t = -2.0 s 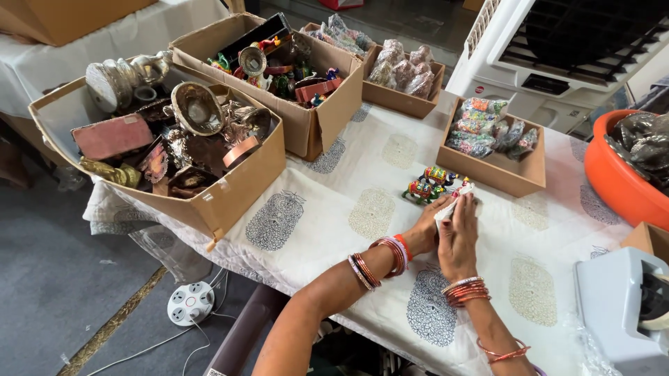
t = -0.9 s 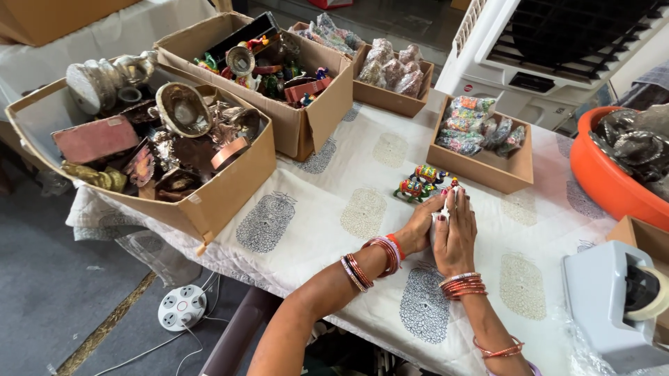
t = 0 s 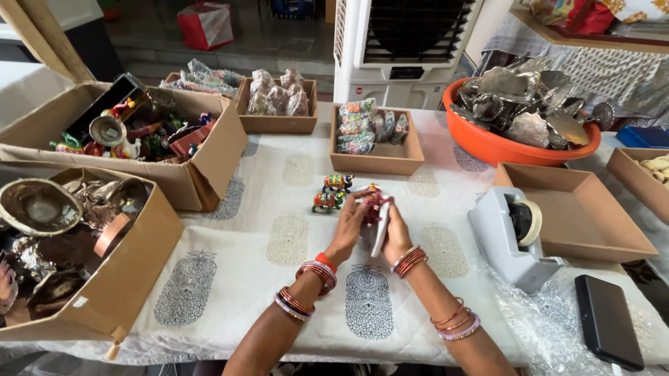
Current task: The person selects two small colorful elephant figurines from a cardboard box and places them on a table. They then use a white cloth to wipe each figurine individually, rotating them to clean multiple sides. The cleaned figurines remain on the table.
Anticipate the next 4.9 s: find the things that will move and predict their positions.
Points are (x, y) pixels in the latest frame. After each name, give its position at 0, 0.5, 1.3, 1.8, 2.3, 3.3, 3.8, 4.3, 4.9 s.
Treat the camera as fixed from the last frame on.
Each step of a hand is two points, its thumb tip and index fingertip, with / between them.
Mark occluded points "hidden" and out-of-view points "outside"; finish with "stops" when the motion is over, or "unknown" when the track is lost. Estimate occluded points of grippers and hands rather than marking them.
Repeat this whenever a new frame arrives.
small red painted elephant figurine: (371, 205) (376, 210) (373, 205) (382, 212) (376, 208) (375, 206) (389, 217) stops
white wiping cloth: (380, 227) (383, 230) (370, 230) (400, 217) (397, 212) (377, 222) (388, 203) stops
left hand: (367, 203)/(371, 195) (372, 210)/(377, 202) (366, 207)/(372, 202) (371, 207)/(381, 206) (370, 207)/(380, 204) (373, 218)/(372, 198) (383, 227)/(386, 204) stops
right hand: (391, 201)/(372, 199) (397, 199)/(380, 188) (389, 208)/(373, 203) (424, 189)/(394, 190) (412, 198)/(401, 199) (392, 201)/(374, 202) (406, 198)/(385, 207) (410, 194)/(389, 209) (404, 196)/(386, 208)

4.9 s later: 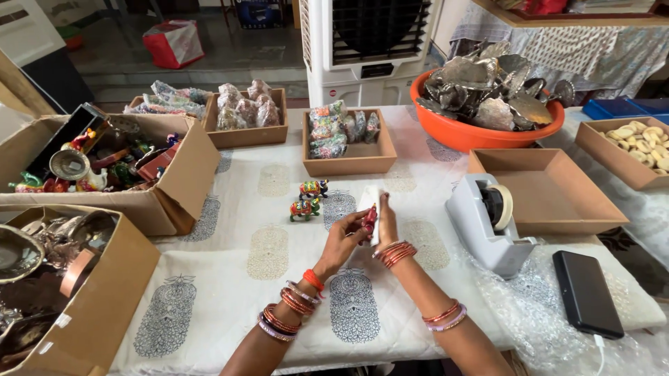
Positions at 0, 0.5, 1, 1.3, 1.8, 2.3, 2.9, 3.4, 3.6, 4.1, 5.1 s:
small red painted elephant figurine: (370, 220) (357, 209) (348, 203) (343, 203) (328, 202) (331, 203) (328, 202) (341, 207) (347, 207) (356, 212) (341, 203)
white wiping cloth: (371, 207) (363, 222) (353, 223) (367, 215) (339, 206) (341, 218) (353, 213) (353, 215) (361, 226) (368, 222) (374, 211)
left hand: (365, 229)/(367, 212) (354, 226)/(352, 198) (347, 228)/(342, 188) (346, 218)/(332, 190) (335, 213)/(333, 202) (339, 213)/(336, 202) (340, 210)/(332, 203) (348, 218)/(340, 203) (347, 218)/(342, 203) (352, 223)/(350, 207) (331, 204)/(337, 200)
right hand: (385, 196)/(370, 210) (372, 202)/(357, 208) (364, 204)/(356, 199) (384, 198)/(370, 199) (339, 217)/(344, 190) (344, 216)/(350, 188) (369, 199)/(364, 183) (363, 200)/(368, 196) (364, 204)/(368, 200) (374, 202)/(375, 193) (389, 194)/(393, 187)

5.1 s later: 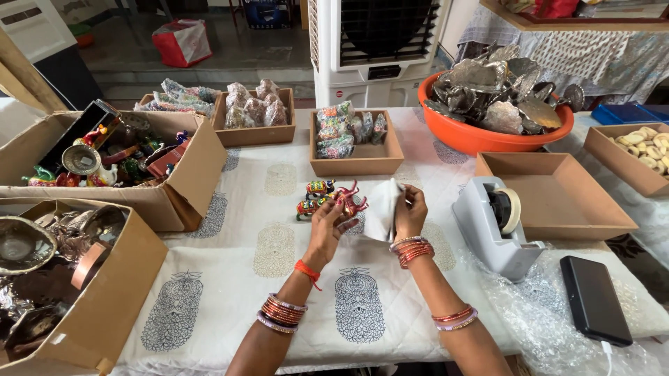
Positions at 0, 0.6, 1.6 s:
small red painted elephant figurine: (348, 203) (375, 227) (340, 212)
white wiping cloth: (382, 211) (359, 214) (351, 212)
left hand: (339, 203)/(344, 200) (362, 220)/(374, 216) (332, 201)/(341, 206)
right hand: (397, 194)/(401, 187) (369, 212)/(369, 202) (354, 217)/(354, 193)

